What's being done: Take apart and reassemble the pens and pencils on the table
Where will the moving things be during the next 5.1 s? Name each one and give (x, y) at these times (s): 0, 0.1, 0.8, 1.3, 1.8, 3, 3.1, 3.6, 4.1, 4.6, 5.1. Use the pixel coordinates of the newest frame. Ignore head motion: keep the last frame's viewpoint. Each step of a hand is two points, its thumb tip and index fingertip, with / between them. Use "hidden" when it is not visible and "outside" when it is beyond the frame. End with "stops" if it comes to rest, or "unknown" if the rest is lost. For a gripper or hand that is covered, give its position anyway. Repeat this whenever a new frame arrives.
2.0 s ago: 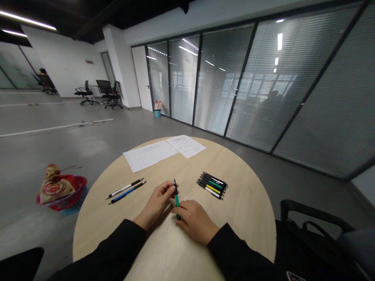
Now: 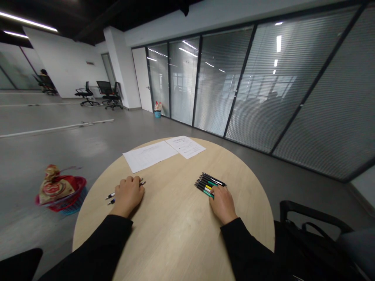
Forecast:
blue pen with black grip: (126, 193) (126, 193) (159, 193) (182, 189) (184, 188) (183, 188) (183, 189) (182, 191) stops
left hand: (141, 184)/(139, 182) (141, 185)/(139, 183) (164, 183)/(166, 180) (172, 190)/(169, 189) (172, 189)/(171, 191) (172, 190)/(171, 190) (172, 190)/(171, 190) (173, 193)/(172, 192) (173, 193)/(172, 194) (171, 191)/(168, 200) (172, 193)/(171, 188)
right hand: (215, 196)/(212, 194) (213, 196)/(211, 194) (192, 202)/(188, 198) (191, 196)/(190, 191) (198, 189)/(197, 185) (201, 188)/(200, 194) (201, 187)/(201, 195) (201, 187)/(205, 198) (201, 186)/(202, 200) (195, 195)/(192, 196) (195, 196)/(190, 195)

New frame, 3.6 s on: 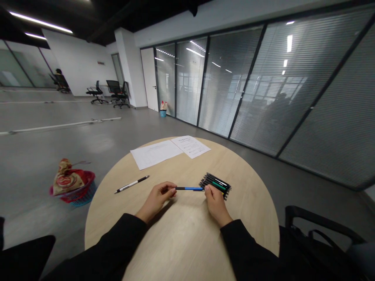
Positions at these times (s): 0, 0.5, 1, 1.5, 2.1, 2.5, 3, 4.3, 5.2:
left hand: (179, 190)/(177, 190) (179, 191)/(177, 192) (177, 188)/(173, 197) (178, 190)/(176, 186) (178, 190)/(176, 189) (176, 187)/(175, 189) (175, 185)/(170, 196) (174, 190)/(175, 189) (169, 184)/(169, 187)
right hand: (206, 186)/(209, 197) (206, 186)/(207, 199) (200, 194)/(197, 195) (200, 194)/(195, 194) (199, 194)/(195, 194) (199, 194)/(195, 194) (199, 194)/(194, 195) (200, 193)/(196, 192) (207, 189)/(202, 187)

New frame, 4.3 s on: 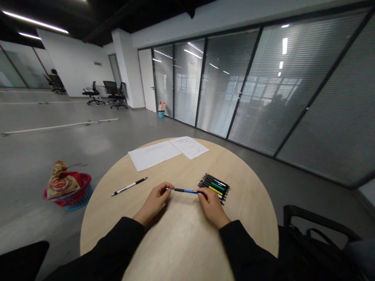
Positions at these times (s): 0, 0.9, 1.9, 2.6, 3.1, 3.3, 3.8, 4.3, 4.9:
blue pen with black grip: (187, 191) (193, 187) (188, 197) (187, 197) (187, 197) (187, 197) (189, 196) (194, 190) (195, 185)
thin ink refill: hidden (174, 186) (183, 198) (184, 201) (184, 201) (184, 201) (184, 201) (184, 202) (171, 181)
left hand: (173, 191)/(174, 190) (168, 185)/(168, 189) (177, 194)/(177, 197) (169, 196)/(173, 192) (160, 192)/(166, 189) (161, 193)/(167, 190) (173, 196)/(178, 192) (178, 199)/(177, 203) (163, 186)/(164, 189)
right hand: (199, 194)/(195, 193) (206, 190)/(201, 188) (194, 200)/(193, 199) (194, 204)/(193, 206) (199, 198)/(196, 200) (199, 199)/(196, 198) (201, 200)/(199, 201) (204, 197)/(202, 197) (205, 192)/(203, 191)

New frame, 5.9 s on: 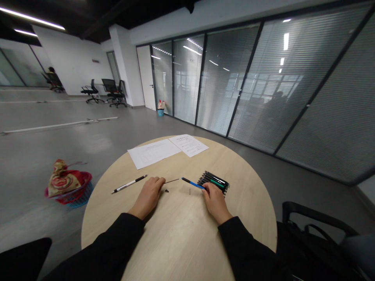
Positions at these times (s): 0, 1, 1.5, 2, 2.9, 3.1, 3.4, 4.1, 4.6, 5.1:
blue pen with black grip: (193, 183) (188, 188) (186, 189) (191, 182) (193, 181) (192, 181) (194, 182) (192, 185) stops
small pen spring: (190, 191) hidden hidden hidden hidden hidden hidden (173, 180) stops
left hand: (162, 185)/(165, 188) (171, 188)/(172, 183) (166, 186)/(168, 182) (178, 193)/(187, 188) (184, 193)/(183, 194) (184, 192)/(183, 195) (172, 182)/(173, 186) (171, 180)/(172, 184) (170, 181)/(171, 185) (168, 185)/(172, 187)
right hand: (204, 189)/(202, 188) (199, 193)/(197, 193) (197, 193)/(195, 193) (200, 190)/(198, 188) (201, 189)/(200, 189) (201, 189)/(200, 188) (204, 188)/(202, 187) (202, 191)/(200, 189) stops

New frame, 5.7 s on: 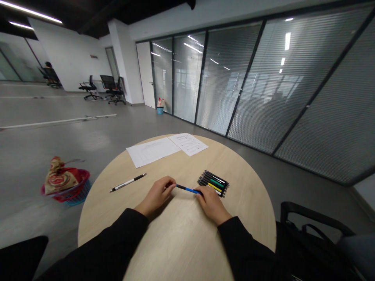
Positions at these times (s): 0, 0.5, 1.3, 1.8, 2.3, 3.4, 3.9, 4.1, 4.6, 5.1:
left hand: (175, 184)/(175, 187) (167, 189)/(171, 188) (170, 178)/(167, 183) (171, 177)/(163, 190) (171, 178)/(163, 191) (174, 181)/(169, 191) (177, 183)/(169, 194) (177, 186)/(172, 193) (177, 185)/(177, 189) (176, 185)/(170, 193)

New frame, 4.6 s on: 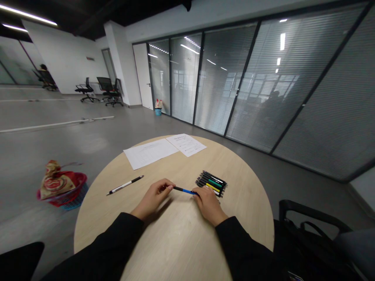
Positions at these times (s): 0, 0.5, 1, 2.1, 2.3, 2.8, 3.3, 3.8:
blue pen with black grip: (186, 190) (184, 192) (184, 192) (179, 194) (174, 197) (178, 197) stops
left hand: (174, 186)/(175, 190) (174, 186)/(168, 195) (173, 185)/(167, 195) (170, 180)/(167, 185) (173, 181)/(171, 184) (180, 188)/(181, 189) (181, 188)/(181, 190) (178, 185)/(178, 188)
right hand: (194, 195)/(191, 194) (193, 196)/(190, 195) (193, 196)/(190, 195) (187, 206)/(179, 194) (178, 218)/(171, 213) (176, 218)/(175, 216) (176, 218)/(175, 216) (177, 216)/(174, 205)

